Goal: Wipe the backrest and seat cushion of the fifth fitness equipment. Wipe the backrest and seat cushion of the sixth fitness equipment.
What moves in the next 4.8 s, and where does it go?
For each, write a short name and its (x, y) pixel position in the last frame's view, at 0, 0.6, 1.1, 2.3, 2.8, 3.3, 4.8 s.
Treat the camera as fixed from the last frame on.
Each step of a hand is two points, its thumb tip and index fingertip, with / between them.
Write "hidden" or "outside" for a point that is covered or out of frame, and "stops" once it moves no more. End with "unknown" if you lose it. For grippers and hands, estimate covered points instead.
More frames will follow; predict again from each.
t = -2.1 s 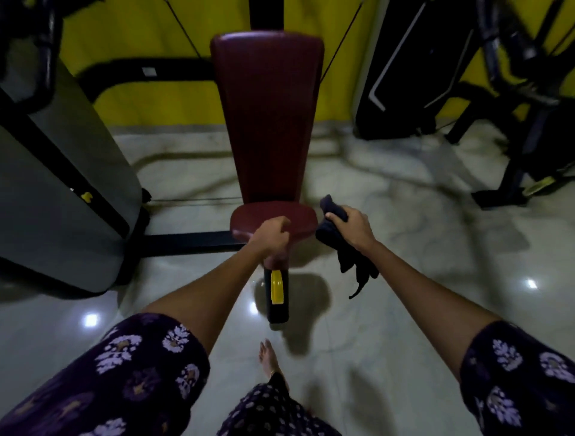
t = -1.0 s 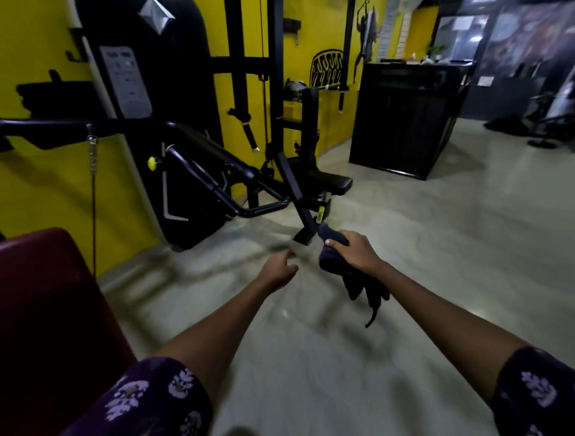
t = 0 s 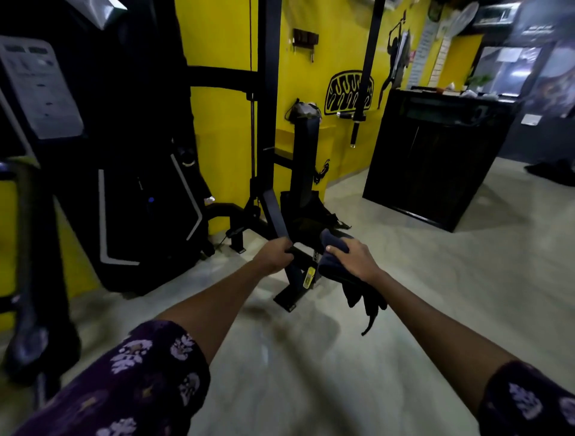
dark navy cleaning cloth: (347, 272) (349, 203) (342, 171) (320, 124) (319, 122) (320, 123) (316, 118)
left hand: (288, 255)/(285, 249) (306, 193)/(305, 193) (311, 157)/(308, 152) (307, 118)/(296, 116) (308, 121)/(296, 115) (309, 123)/(294, 118) (308, 126)/(293, 122)
right hand: (327, 248)/(333, 253) (337, 188)/(340, 192) (330, 159)/(331, 162) (314, 114)/(311, 115) (311, 115)/(308, 114) (312, 115)/(309, 114) (308, 116)/(302, 114)

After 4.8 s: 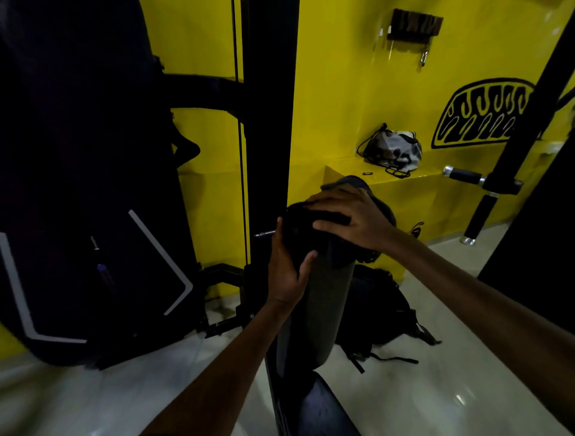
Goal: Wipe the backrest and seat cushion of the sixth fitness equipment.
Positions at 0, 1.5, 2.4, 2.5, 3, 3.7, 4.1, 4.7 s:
dark navy cleaning cloth: (341, 223) (336, 324) (308, 307) (298, 315) (310, 308) (332, 262) (325, 270) (324, 311)
left hand: (310, 243)/(278, 219) (329, 214)/(332, 210) (342, 217)/(353, 199) (342, 216)/(353, 199) (341, 215)/(353, 202) (336, 211)/(352, 202) (337, 212)/(351, 202) (330, 233)/(338, 229)
right hand: (313, 219)/(304, 205) (335, 289)/(355, 270) (314, 290)/(339, 287) (300, 301)/(329, 292) (303, 290)/(338, 276) (322, 248)/(354, 229) (316, 258)/(347, 242) (331, 293)/(358, 289)

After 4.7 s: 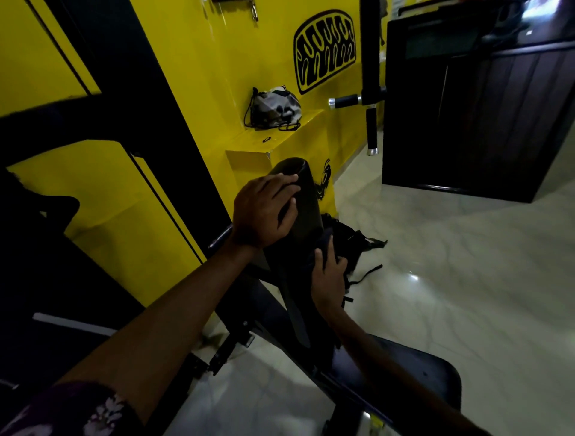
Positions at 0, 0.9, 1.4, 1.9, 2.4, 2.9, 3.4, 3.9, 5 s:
dark navy cleaning cloth: (320, 265) (309, 293) (307, 303) (318, 306) (322, 303) (319, 308) (314, 318) (315, 338) (326, 323)
left hand: (293, 194)/(296, 187) (307, 244)/(308, 232) (308, 243)/(309, 231) (308, 241)/(309, 229) (307, 241)/(308, 228) (306, 242)/(308, 228) (312, 267)/(319, 250) (323, 277)/(320, 262) (323, 275)/(319, 264)
right hand: (317, 247)/(334, 230) (308, 273)/(322, 258) (312, 292)/(325, 275) (319, 288)/(332, 272) (326, 281)/(336, 268) (327, 285)/(340, 276) (316, 301)/(328, 287) (321, 320)/(331, 307) (329, 302)/(339, 293)

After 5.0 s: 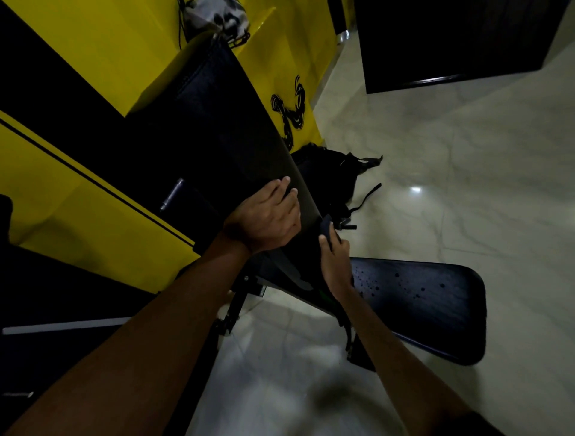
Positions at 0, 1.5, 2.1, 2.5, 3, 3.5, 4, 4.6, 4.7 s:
dark navy cleaning cloth: (322, 261) (315, 302) (326, 286) (320, 288) (319, 264) (314, 244) (302, 232) (303, 224) (297, 200)
left hand: (298, 207)/(291, 194) (298, 208)/(291, 199) (297, 209)/(290, 198) (298, 211)/(291, 201) (295, 210)/(288, 200) (299, 206)/(292, 198) (227, 119)/(204, 82) (195, 106)/(158, 82) (184, 106)/(156, 83)
right hand: (320, 237)/(330, 223) (324, 270)/(332, 259) (330, 254)/(335, 244) (322, 259)/(329, 246) (323, 236)/(330, 223) (313, 221)/(321, 207) (294, 218)/(307, 201) (293, 200)/(306, 188) (289, 179)/(302, 166)

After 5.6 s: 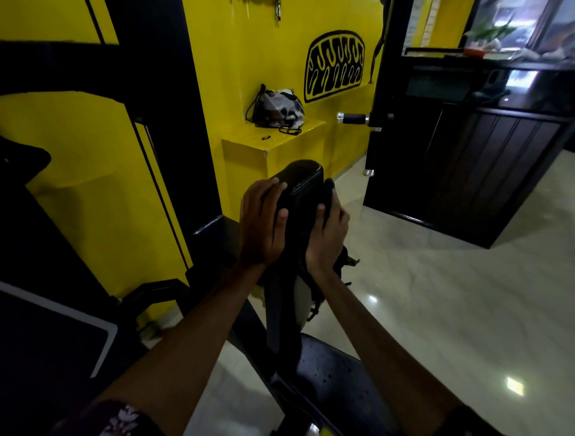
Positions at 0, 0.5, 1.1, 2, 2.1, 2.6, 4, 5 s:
dark navy cleaning cloth: (330, 234) (338, 203) (338, 184) (331, 211) (332, 214) (328, 227) (311, 280) (313, 324)
left hand: (283, 201)/(280, 181) (282, 200)/(279, 181) (279, 204)/(270, 184) (307, 183)/(289, 170) (313, 173)/(297, 161) (315, 179)/(298, 163) (308, 230)/(297, 218) (306, 229)/(296, 220)
right hand: (320, 202)/(331, 187) (303, 182)/(295, 168) (291, 163)/(280, 155) (321, 175)/(305, 166) (324, 190)/(306, 179) (324, 212)/(303, 206) (307, 266)/(295, 265) (298, 304)/(293, 310)

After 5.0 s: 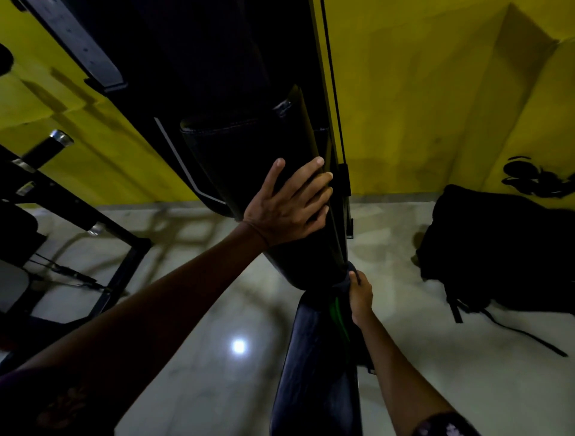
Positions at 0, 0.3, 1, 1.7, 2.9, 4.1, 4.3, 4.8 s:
dark navy cleaning cloth: (346, 301) (350, 300) (341, 261) (327, 185) (249, 131) (276, 205) (269, 209) (276, 237)
left hand: (322, 196)/(320, 176) (322, 196)/(318, 178) (309, 205)/(323, 181) (268, 170)/(232, 106) (260, 211)/(228, 184) (284, 250)/(249, 223) (288, 261)/(253, 237) (297, 286)/(273, 251)
right hand: (351, 272)/(345, 272) (348, 266)/(346, 259) (343, 215)/(338, 207) (327, 139)/(321, 130) (182, 101)/(200, 78) (250, 228)/(238, 209) (239, 216)/(233, 198) (237, 234)/(246, 223)

